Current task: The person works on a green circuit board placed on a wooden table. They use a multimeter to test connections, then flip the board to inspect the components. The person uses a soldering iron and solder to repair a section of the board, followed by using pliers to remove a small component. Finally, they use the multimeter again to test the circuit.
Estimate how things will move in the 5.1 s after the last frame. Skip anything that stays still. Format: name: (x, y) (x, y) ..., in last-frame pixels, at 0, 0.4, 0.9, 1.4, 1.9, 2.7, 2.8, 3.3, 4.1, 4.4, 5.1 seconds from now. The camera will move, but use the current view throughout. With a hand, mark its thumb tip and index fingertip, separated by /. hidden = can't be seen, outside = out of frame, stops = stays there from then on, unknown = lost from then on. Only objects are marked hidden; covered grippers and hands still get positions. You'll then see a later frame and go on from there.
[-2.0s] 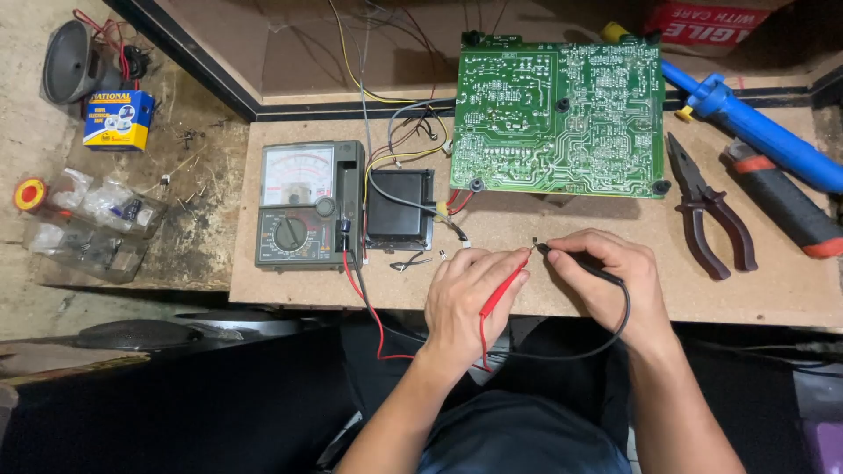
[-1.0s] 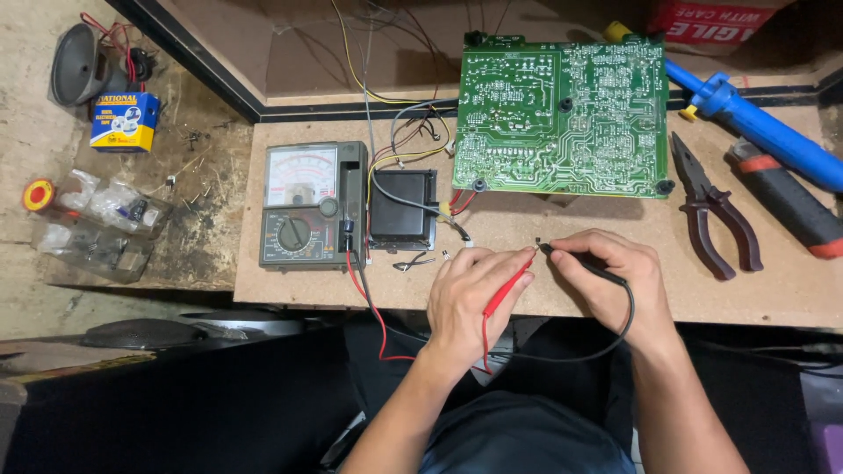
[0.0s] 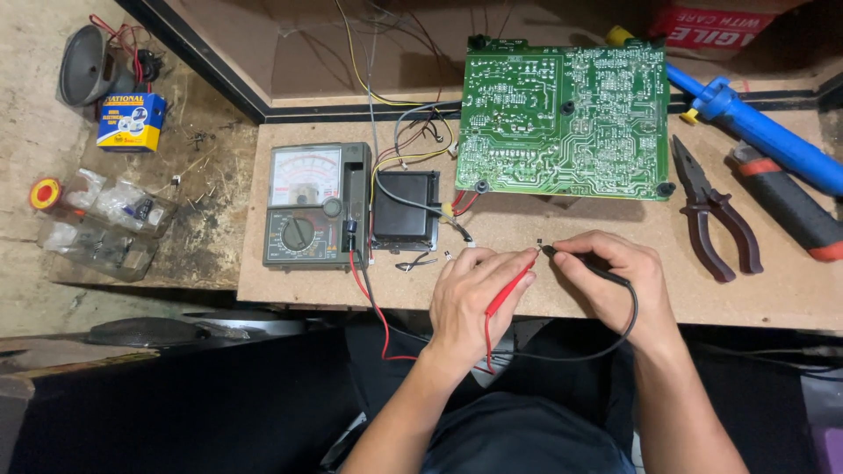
green circuit board with heat sinks: (562, 121) (562, 121) (562, 121) (562, 121) (562, 121) (562, 121) (562, 121) (578, 114) (658, 66) (677, 207) (583, 212)
red multimeter probe: (508, 287) (507, 287) (508, 287) (509, 288) (477, 340) hidden hidden hidden hidden hidden hidden
black multimeter probe: (586, 265) (585, 264) (585, 263) (586, 263) (546, 339) hidden hidden hidden hidden hidden hidden
left hand: (530, 277)/(539, 259) (528, 276)/(538, 257) (528, 275)/(538, 256) (529, 277)/(538, 258) (504, 317)/(507, 300) (534, 369)/(556, 366) (555, 344)/(565, 331) (604, 173)/(603, 124) (541, 87)/(557, 56) (676, 116)/(664, 132) (705, 92)/(651, 142)
right hand: (556, 256)/(555, 249) (558, 253)/(557, 249) (556, 254)/(555, 252) (556, 254)/(555, 250) (543, 331)/(533, 314) (644, 239)/(634, 236) (709, 219)/(698, 218) (754, 187)/(739, 183) (736, 232)/(744, 219) outside (657, 296)/(659, 283)

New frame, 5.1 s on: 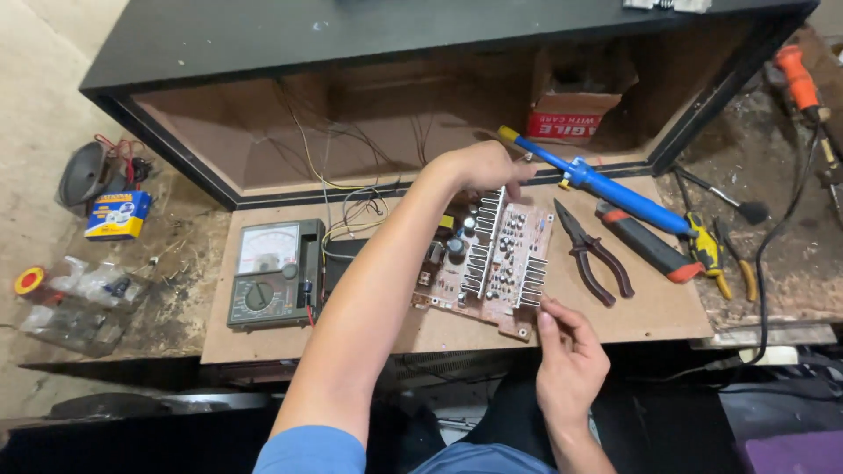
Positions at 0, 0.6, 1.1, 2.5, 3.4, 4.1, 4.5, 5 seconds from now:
green circuit board with heat sinks: (487, 257) (466, 271) (471, 273) (445, 224) stops
left hand: (539, 166)/(520, 201) (483, 286)/(478, 252) (500, 305)/(491, 251) (461, 231)/(459, 203) stops
right hand: (543, 315)/(544, 305) (558, 338)/(556, 327) (645, 259)/(649, 254) (517, 231)/(512, 223) (513, 245)/(515, 238) stops

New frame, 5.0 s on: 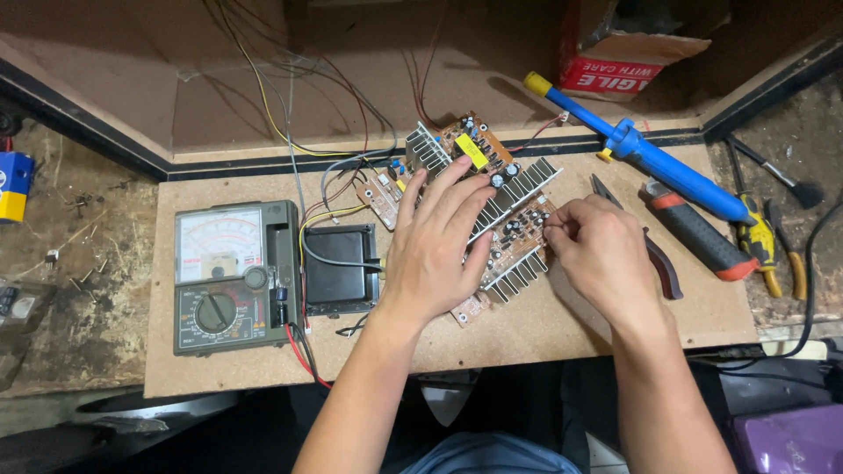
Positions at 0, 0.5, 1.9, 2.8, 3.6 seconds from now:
green circuit board with heat sinks: (462, 219) (462, 218) (459, 216) (466, 218) (563, 193)
left hand: (489, 232)/(491, 194) (488, 229)/(491, 193) (492, 230)/(496, 192) (500, 232)/(499, 193) (599, 271)/(553, 222)
right hand: (550, 232)/(555, 228) (551, 233)/(555, 229) (551, 245)/(546, 229) (552, 250)/(562, 217) (684, 391)/(656, 252)

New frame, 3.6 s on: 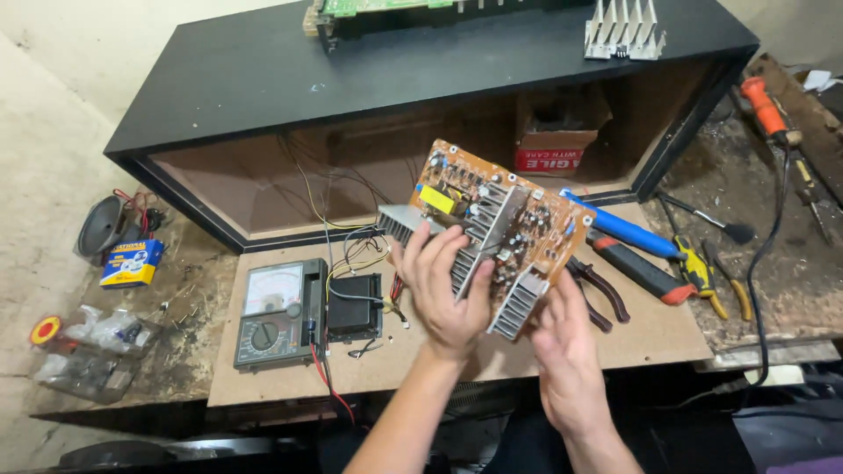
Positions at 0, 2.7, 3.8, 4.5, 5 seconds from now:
green circuit board with heat sinks: (490, 230) (470, 268) (468, 270) (461, 271) (461, 269)
black and orange utility knife: (640, 269) (640, 269) (652, 237) (558, 283) (490, 315)
left hand: (490, 264)/(463, 239) (341, 411)/(346, 393) (428, 345)/(441, 332) stops

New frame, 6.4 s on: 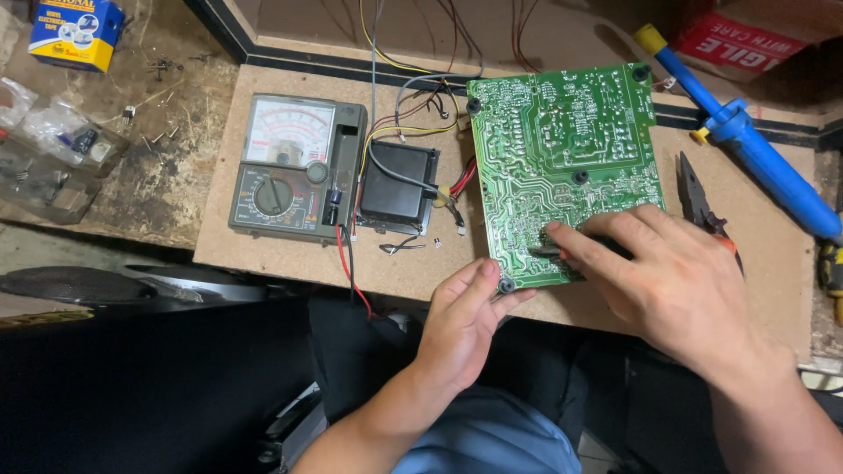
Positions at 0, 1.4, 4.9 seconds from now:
black and orange utility knife: (590, 248) (714, 220) (742, 209)
left hand: (494, 265)/(521, 250) (496, 268)/(522, 255) (546, 393)/(533, 299)
right hand: (576, 261)/(552, 226) (708, 220)/(712, 178) (701, 427)/(769, 400)

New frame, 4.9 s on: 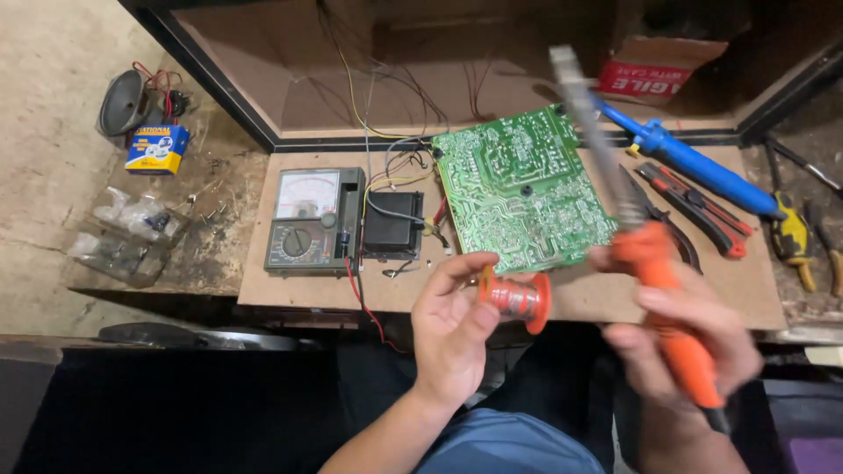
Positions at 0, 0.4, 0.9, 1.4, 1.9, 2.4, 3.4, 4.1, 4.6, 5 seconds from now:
orange and yellow solder spool: (514, 298) (508, 326) (439, 306) (447, 276) (447, 274) (449, 274) (461, 266) (436, 270) stops
orange-handled soldering iron: (645, 250) (569, 288) (609, 269) (634, 252) (626, 263) (627, 260) (630, 258) (634, 260) (634, 273) (629, 271)
left hand: (488, 311)/(485, 263) (517, 354)/(506, 288) (473, 305)/(444, 287) (469, 279)/(441, 260) (470, 277)/(442, 258) (470, 276)/(444, 260) (478, 271)/(452, 254) (460, 270)/(430, 253) stops
right hand: (619, 337)/(654, 301) (549, 336)/(566, 328) (598, 316)/(612, 288) (661, 247)/(659, 232) (647, 258)/(648, 240) (653, 255)/(649, 239) (653, 249)/(649, 236) (665, 254)/(656, 240) (662, 267)/(657, 251) (655, 266)/(652, 251)

